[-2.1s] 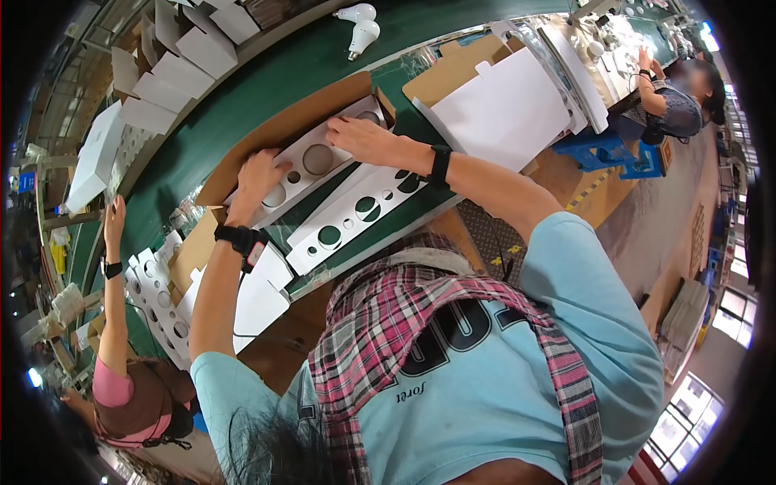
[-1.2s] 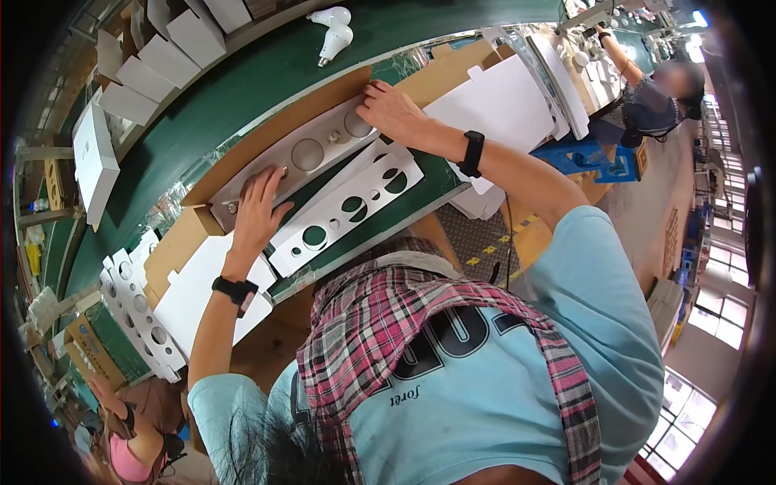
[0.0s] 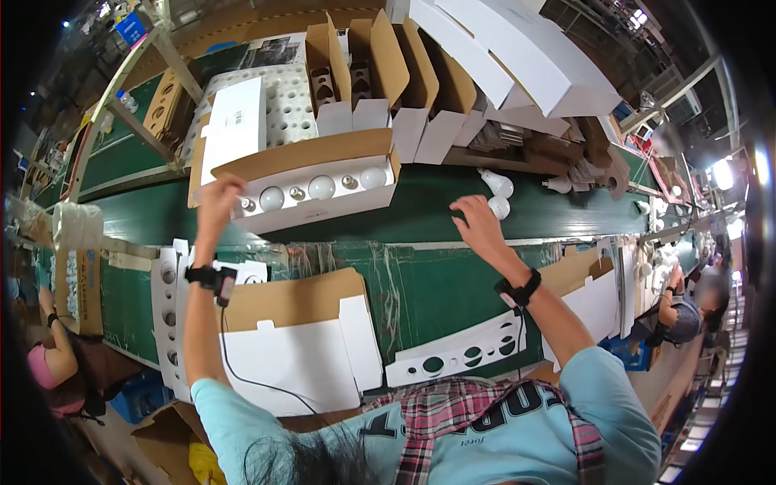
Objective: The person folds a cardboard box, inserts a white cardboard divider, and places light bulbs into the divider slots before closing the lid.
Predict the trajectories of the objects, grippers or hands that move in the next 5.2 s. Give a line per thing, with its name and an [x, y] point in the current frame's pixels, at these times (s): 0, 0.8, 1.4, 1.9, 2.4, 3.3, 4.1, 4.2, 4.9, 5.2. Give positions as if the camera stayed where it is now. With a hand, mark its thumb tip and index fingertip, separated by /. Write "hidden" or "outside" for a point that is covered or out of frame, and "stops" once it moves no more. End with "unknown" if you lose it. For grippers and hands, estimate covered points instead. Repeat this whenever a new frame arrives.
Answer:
white cardboard box: [309, 184] [268, 180] stops
white cardboard box: [233, 127] [167, 107] [361, 179] [442, 271] [449, 275] [452, 271] [452, 278] stops
white cardboard divider with holes: [309, 190] [259, 186] stops
white light bulb: [498, 207] [469, 217] [522, 280] [508, 283] [434, 281] [414, 286] [423, 291] [425, 293] [428, 292] [422, 286]
white light bulb: [497, 184] [497, 184] [497, 184] [497, 184] [497, 184] [497, 184] [399, 188] [395, 188] [414, 208] [516, 282]
left hand: [235, 189]/[240, 188] [134, 124]/[130, 133] [276, 338]/[271, 332] [405, 304]/[409, 300] [408, 317]/[413, 308] [404, 284]/[398, 285] [435, 285]/[417, 270] [433, 285]/[420, 274] [435, 283]/[425, 272] [429, 279]/[410, 269]
right hand: [459, 222]/[456, 208] [481, 195]/[477, 207] [562, 281]/[535, 267] [546, 292]/[514, 270] [434, 285]/[432, 275] [408, 291]/[420, 278] [418, 197]/[428, 194] [406, 196]/[418, 188] [443, 210]/[431, 207] [552, 260]/[521, 261]

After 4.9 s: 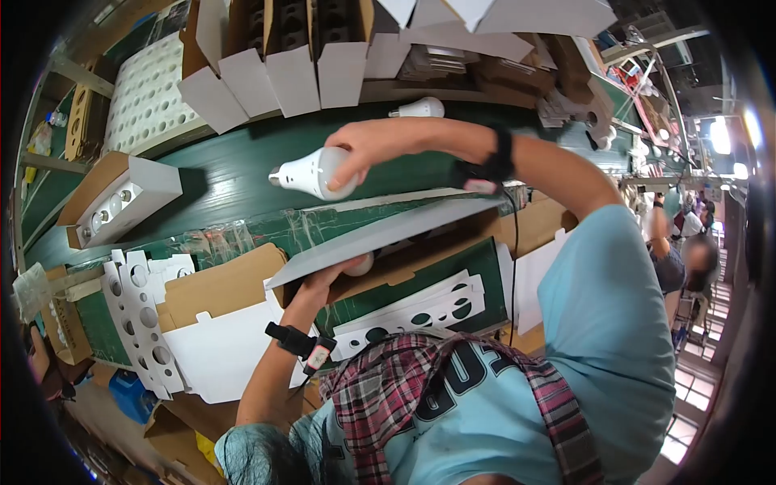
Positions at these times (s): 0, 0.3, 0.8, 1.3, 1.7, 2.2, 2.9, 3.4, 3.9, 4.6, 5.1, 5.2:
white cardboard box: [388, 245] [388, 244] [388, 250] [390, 249] [385, 259] [388, 257] [417, 283] [384, 248] [382, 242] [380, 256] [396, 247] [410, 244]
white light bulb: [358, 263] [351, 256] [350, 257] [351, 260] hidden hidden [383, 294] [353, 262] [353, 258] [347, 264] [363, 262] [376, 258]
white light bulb: [315, 173] [452, 268] [422, 233] [406, 240] stops
white light bulb: [421, 109] [421, 109] [421, 109] [421, 109] [421, 109] [360, 118] [480, 316] [469, 250] [454, 230] [449, 232] [471, 225] [471, 225]
left hand: [359, 259]/[350, 241] [352, 255]/[334, 237] [369, 282]/[382, 265] [370, 285]/[386, 270] [358, 297]/[375, 280] [354, 300]/[373, 282] [441, 315]/[444, 288] [365, 291]/[372, 274] [364, 283]/[373, 273] [359, 286]/[373, 276] [379, 280]/[385, 273] [392, 277]/[397, 269]
right hand: [334, 188]/[332, 174] [498, 276]/[455, 259] [426, 225]/[424, 232] [395, 233]/[392, 224] [475, 150]/[457, 167] [364, 115]/[370, 114] [490, 337]/[482, 279] [467, 265]/[483, 235] [452, 242]/[467, 229] [446, 247]/[461, 230] [512, 199]/[515, 208] [564, 165]/[561, 170]

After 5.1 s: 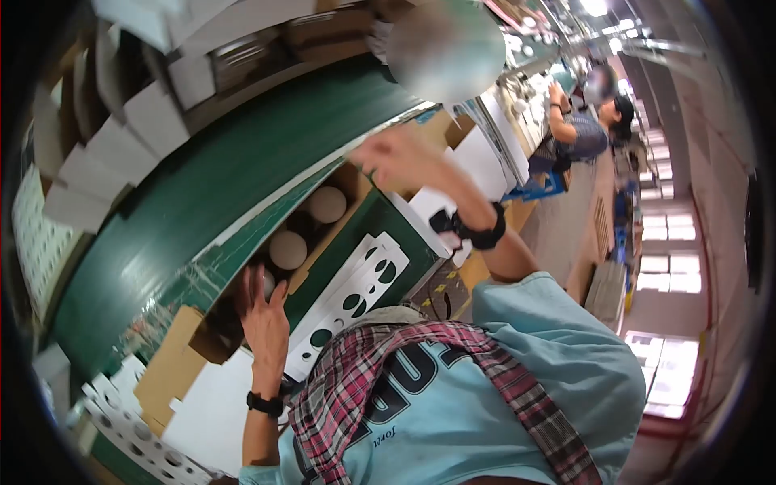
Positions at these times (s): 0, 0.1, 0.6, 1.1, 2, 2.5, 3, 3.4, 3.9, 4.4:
white cardboard box: [281, 255] [294, 244] [303, 240] [286, 244] stops
white light bulb: [259, 285] [271, 273] [274, 274] [261, 284] stops
white light bulb: hidden hidden [416, 49] [407, 90] [340, 302] [291, 267] [290, 263] [280, 265] stops
left hand: [279, 295]/[282, 285] [290, 286]/[293, 275] [296, 290]/[295, 279] [330, 300]/[334, 283] [316, 327]/[301, 296] [277, 320]/[274, 296] [274, 315]/[268, 292] [271, 315]/[263, 296] [270, 314]/[267, 305] [307, 359]/[311, 337]
right hand: [357, 152]/[371, 158] [413, 89]/[415, 95] [392, 80]/[405, 61] [423, 94]/[406, 97] [383, 294]/[371, 277] [316, 261]/[310, 245] [314, 264]/[310, 250] [288, 265]/[287, 253] [286, 274]/[289, 266] [369, 113]/[366, 107]

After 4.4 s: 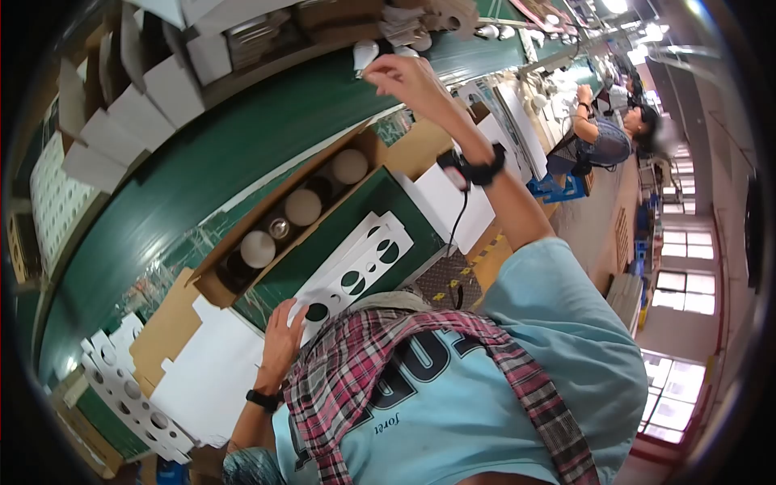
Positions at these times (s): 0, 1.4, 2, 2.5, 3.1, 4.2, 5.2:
white cardboard divider with holes: [349, 279] [287, 202] [281, 182] [292, 125] [213, 122] [339, 249] [339, 249]
white light bulb: [364, 56] [482, 132] [395, 318] [382, 314] [273, 307] [340, 336] [339, 343]
white light bulb: [410, 66] [410, 66] [410, 66] [410, 66] [355, 69] [396, 245] [390, 249]
left hand: [300, 330]/[305, 308] [297, 358]/[304, 333] [308, 320]/[320, 276] [312, 314]/[314, 297] [205, 321]/[199, 321] [329, 327]/[323, 323] [332, 327]/[325, 325]
right hand: [371, 83]/[369, 78] [512, 142]/[466, 114] [408, 341]/[379, 295] [384, 334]/[376, 302] [346, 66]/[362, 65] [385, 254]/[377, 223] [380, 252]/[385, 227]

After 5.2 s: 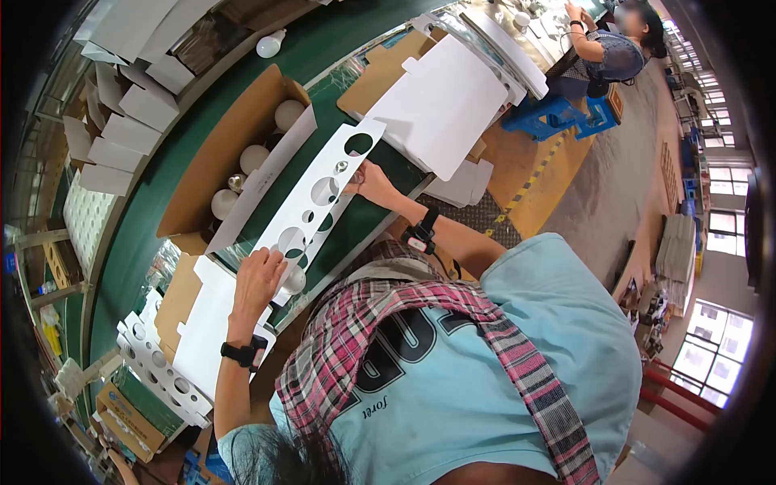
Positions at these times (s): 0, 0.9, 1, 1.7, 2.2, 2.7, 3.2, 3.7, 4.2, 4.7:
white cardboard divider with holes: [319, 200] [319, 212] [320, 210] [233, 162] [233, 166] [237, 165] [242, 177] [249, 176] stops
white light bulb: [289, 279] [281, 265] [284, 265] hidden hidden hidden hidden hidden hidden hidden
white light bulb: [339, 182] [341, 190] [342, 187] [255, 125] [253, 131] [256, 132] [262, 144] stops
left hand: [284, 264]/[278, 262] [282, 267]/[275, 262] [283, 266]/[276, 260] [196, 226]/[191, 225] [195, 229]/[190, 226] [200, 230]/[196, 223] [197, 240]/[198, 229] [207, 233]/[207, 218] [229, 187]/[214, 168] [224, 176]/[218, 171]
right hand: [340, 190]/[344, 165] [348, 189]/[342, 178] [350, 188]/[346, 177] [258, 127]/[255, 120] [257, 130]/[254, 124] [259, 132]/[252, 125] [270, 147]/[264, 142] stops

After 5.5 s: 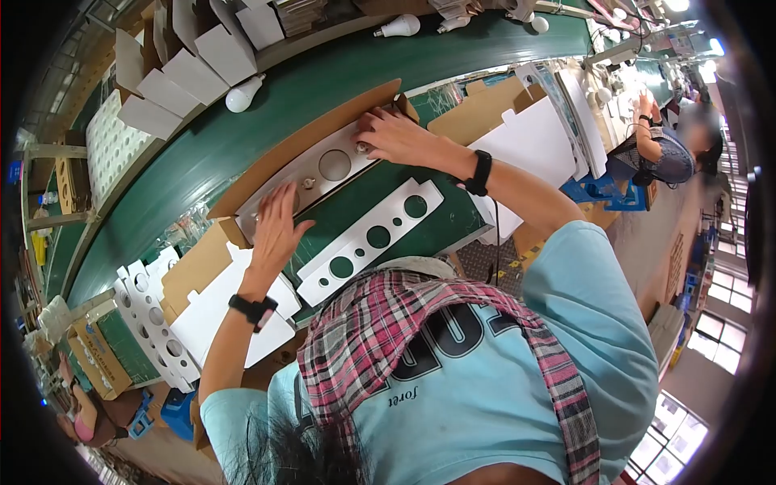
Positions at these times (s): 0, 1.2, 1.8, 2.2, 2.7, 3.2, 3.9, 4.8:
white cardboard box: [313, 164] [272, 102] [260, 97] [260, 97] [260, 97] [260, 97] [260, 97] [210, 125]
white cardboard box: hidden outside outside outside [307, 181] [319, 187] stops
white cardboard divider with holes: [321, 175] [274, 108] [266, 103] [266, 103] [266, 103] [266, 103] [266, 103] [210, 133]
white light bulb: hidden [241, 129] [236, 128] [236, 128] [236, 128] [236, 128] [236, 128] [183, 156]
white light bulb: [335, 165] [289, 101] [278, 95] [278, 95] [278, 95] [278, 95] [278, 95] [220, 125]
white light bulb: hidden [338, 75] [325, 66] [325, 66] [325, 66] [325, 66] [325, 66] [262, 92]
white light bulb: [308, 184] [263, 113] [257, 110] [257, 110] [257, 110] [257, 110] [257, 110] [201, 141]
white light bulb: hidden [214, 145] [214, 145] [214, 145] [214, 145] [214, 145] [214, 145] [166, 174]
white light bulb: [363, 148] [315, 85] [305, 78] [305, 78] [305, 78] [305, 78] [305, 78] [242, 107]
white light bulb: [244, 95] [244, 95] [194, 112] [177, 130] [123, 255] [129, 295] [353, 170] [335, 170]
left hand: [306, 220]/[299, 189] [224, 155]/[218, 147] [216, 129]/[202, 116] [195, 139]/[184, 138] [129, 263]/[134, 249] [223, 277]/[170, 213] [178, 158]/[180, 163] [147, 185]/[144, 183]
right hand: [371, 157]/[361, 141] outside outside unknown

